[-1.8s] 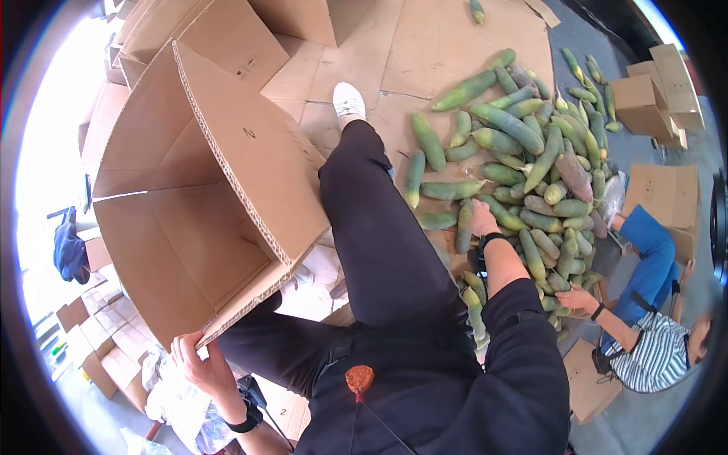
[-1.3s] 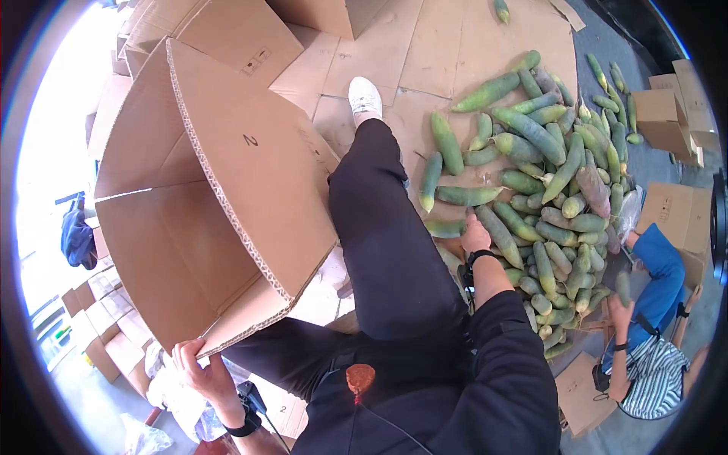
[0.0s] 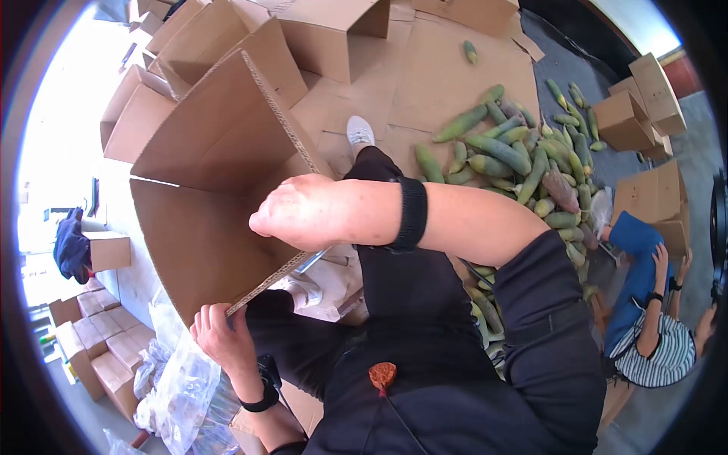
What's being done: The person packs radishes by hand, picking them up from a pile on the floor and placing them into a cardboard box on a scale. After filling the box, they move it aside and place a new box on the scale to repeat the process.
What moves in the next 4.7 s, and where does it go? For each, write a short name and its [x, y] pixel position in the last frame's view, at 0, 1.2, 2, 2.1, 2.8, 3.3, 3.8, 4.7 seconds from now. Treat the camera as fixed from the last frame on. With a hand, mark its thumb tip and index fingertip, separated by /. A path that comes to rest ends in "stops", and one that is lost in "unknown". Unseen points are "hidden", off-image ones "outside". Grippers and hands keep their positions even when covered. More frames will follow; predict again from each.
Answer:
thick green radish: hidden hidden [488, 242] [487, 201] [319, 220] hidden hidden hidden
right hand: [282, 225]/[273, 223] [471, 343]/[476, 345] [496, 251]/[497, 255] [499, 222]/[498, 216] [311, 213]/[303, 210] [417, 156]/[410, 147] [466, 287]/[467, 286] [478, 311]/[484, 295]

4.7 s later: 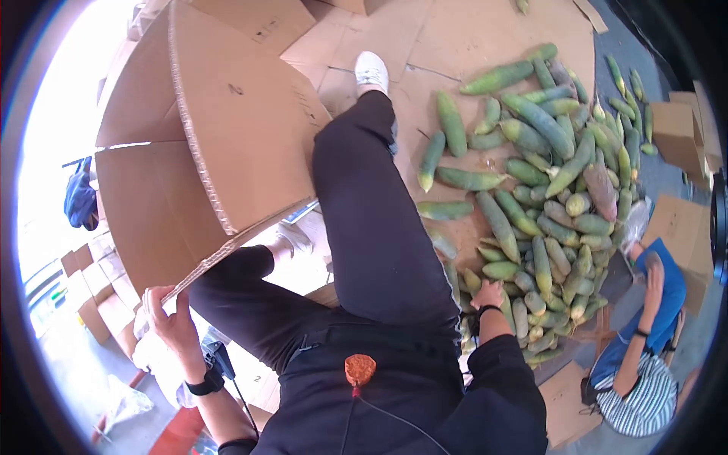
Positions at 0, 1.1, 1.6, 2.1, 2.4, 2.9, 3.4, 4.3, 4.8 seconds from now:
dark green radish with yellowish end: [487, 298] outside [280, 194] hidden hidden hidden [265, 200] stops
green radish with pale pointed tip: [469, 179] [469, 179] [469, 179] [469, 179] [468, 175] [474, 176] [406, 7] hidden hidden

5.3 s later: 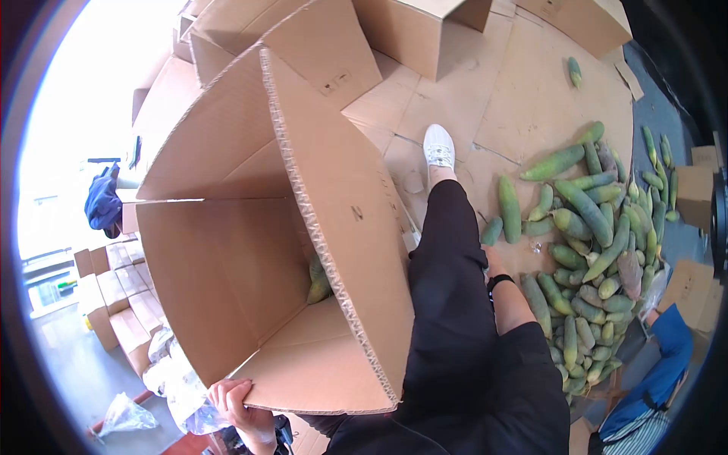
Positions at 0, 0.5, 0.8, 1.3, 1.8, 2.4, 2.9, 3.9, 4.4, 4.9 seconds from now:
blue-green radish with yellow tip: [491, 232] [491, 232] [491, 232] [492, 231] [532, 192] [299, 227] [306, 198] stops
plump light green radish: [510, 208] [510, 208] [510, 208] [510, 208] [510, 208] [510, 208] [510, 208] [506, 207] [499, 196] [374, 150]
left hand: [262, 384]/[246, 389] [259, 388]/[251, 392] [261, 383]/[247, 391] [256, 386]/[247, 391] [252, 390]/[245, 395] [251, 392]/[246, 395] [255, 389]/[248, 392] [292, 398]/[242, 377] [254, 385]/[244, 387] [251, 388]/[244, 393]
right hand: [469, 256]/[471, 245] [487, 253]/[491, 247] [460, 260]/[462, 250] [482, 243]/[479, 236] [554, 242]/[535, 217] [253, 346]/[258, 322] [497, 126]/[479, 109] [488, 231]/[507, 227] [508, 206]/[501, 215] [412, 371]/[400, 211]

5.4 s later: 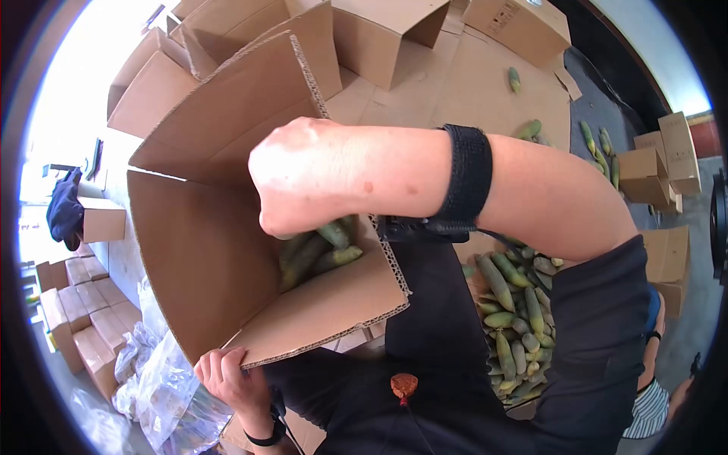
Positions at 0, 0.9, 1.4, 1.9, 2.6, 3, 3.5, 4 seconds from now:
smooth pale green radish: [464, 268] [464, 268] [463, 269] [463, 234] [298, 133] [339, 206] stops
long grey-green radish: [496, 282] [496, 282] [496, 282] [496, 282] [496, 282] [496, 282] [496, 282] [482, 269]
left hand: [243, 355]/[242, 356] [253, 346]/[239, 351] [259, 344]/[242, 352] [246, 349]/[240, 350] stops
right hand: [286, 203]/[305, 192] [463, 272]/[463, 274] [442, 271]/[441, 269] [457, 247]/[465, 228] [322, 195]/[314, 99] [452, 126]/[448, 114] [501, 265]/[505, 260] [479, 280]/[490, 263]

